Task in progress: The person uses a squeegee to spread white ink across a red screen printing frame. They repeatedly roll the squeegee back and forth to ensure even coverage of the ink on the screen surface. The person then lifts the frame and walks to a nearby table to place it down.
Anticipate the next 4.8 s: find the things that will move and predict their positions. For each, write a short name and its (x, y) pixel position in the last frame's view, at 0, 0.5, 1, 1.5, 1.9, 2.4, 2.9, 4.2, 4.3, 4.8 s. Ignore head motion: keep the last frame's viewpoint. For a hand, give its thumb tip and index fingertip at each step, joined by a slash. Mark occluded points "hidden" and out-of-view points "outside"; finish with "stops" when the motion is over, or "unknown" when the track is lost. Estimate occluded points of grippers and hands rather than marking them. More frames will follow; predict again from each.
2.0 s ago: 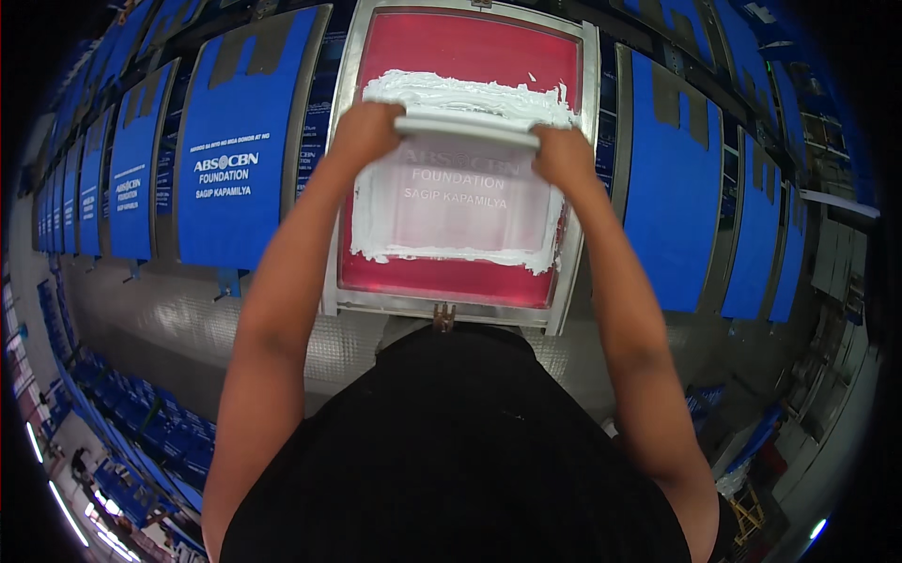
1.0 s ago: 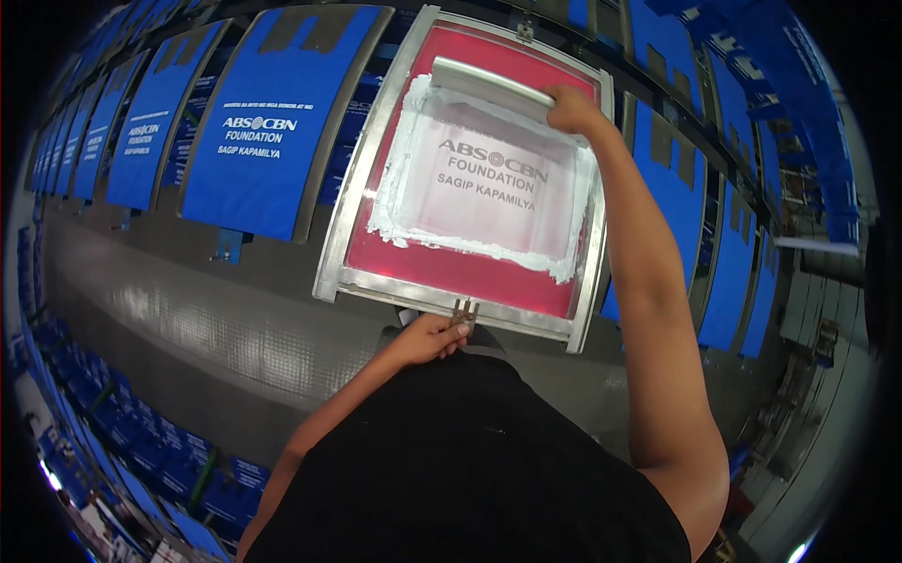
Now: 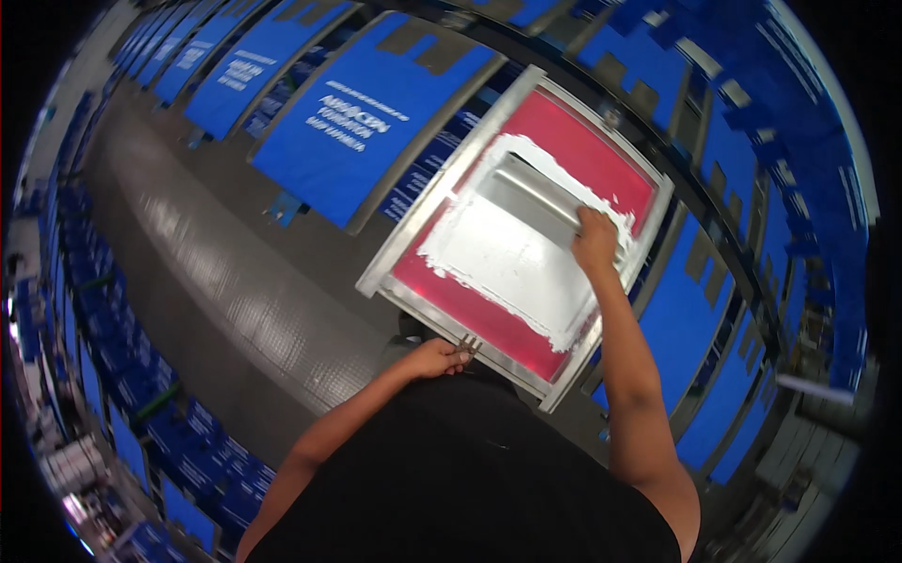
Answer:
metal squeegee: (552, 205) (593, 229) (495, 286) (499, 328) (491, 314) (491, 324) (491, 324) hidden hidden hidden
left hand: (469, 356)/(463, 367) (436, 344)/(429, 353) (313, 436)/(312, 442) (296, 390)/(297, 393) (272, 357)/(272, 360) (247, 257)/(245, 260) (318, 283)/(314, 275) (395, 547)/(399, 542) (395, 553)/(399, 547) (390, 533)/(398, 527)
right hand: (588, 229)/(584, 212) (616, 245)/(602, 237) (520, 291)/(505, 273) (490, 326)/(495, 315) (483, 309)/(487, 303) (463, 328)/(456, 326) outside outside outside outside

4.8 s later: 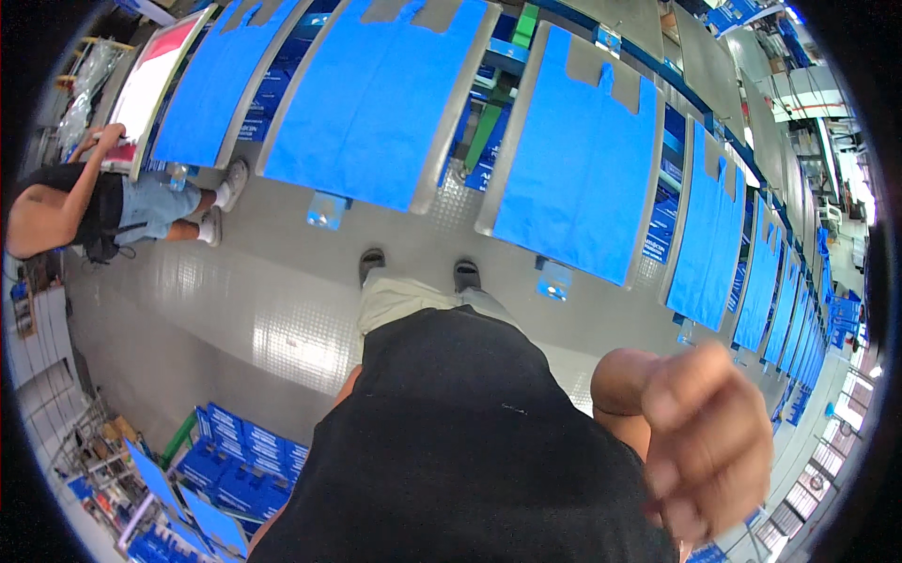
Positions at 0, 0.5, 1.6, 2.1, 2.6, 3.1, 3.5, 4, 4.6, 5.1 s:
left hand: (373, 371)/(366, 363) (237, 274)/(246, 267) unknown
right hand: (660, 530)/(638, 519) (182, 443)/(171, 431) (65, 287)/(64, 322) (75, 469)/(77, 466) outside (87, 404)/(88, 384) (314, 238)/(333, 228) (348, 364)/(352, 359) (366, 462)/(374, 453) (405, 447)/(397, 441)

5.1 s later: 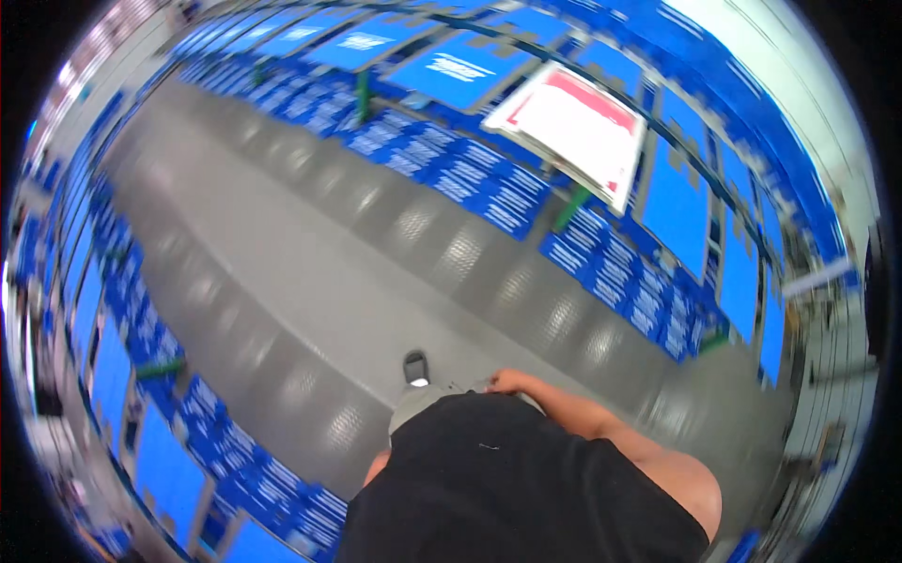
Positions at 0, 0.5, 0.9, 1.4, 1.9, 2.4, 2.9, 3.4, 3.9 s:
metal squeegee: (560, 152) (560, 152) (560, 152) (560, 152) (565, 162) (624, 192) (648, 230) (665, 271) (668, 281)
red screen printing frame: (574, 129) (574, 129) (574, 129) (574, 129) (581, 129) (647, 150) (677, 191) (684, 222) (684, 236)
left hand: (398, 463)/(397, 463) (360, 333)/(354, 336) (444, 285)/(431, 294) (491, 127)/(482, 133) (503, 124)/(490, 138) (585, 148)/(575, 157) (620, 178)/(607, 186) (618, 217)/(604, 223) (613, 226)/(599, 236)
right hand: (484, 391)/(491, 385) (548, 375)/(550, 377) (581, 350)/(585, 352) (635, 245)/(631, 255) (629, 217)/(615, 235) (708, 291)/(691, 305) (711, 345)/(692, 359) (704, 332)/(687, 340) (707, 324)/(688, 332)

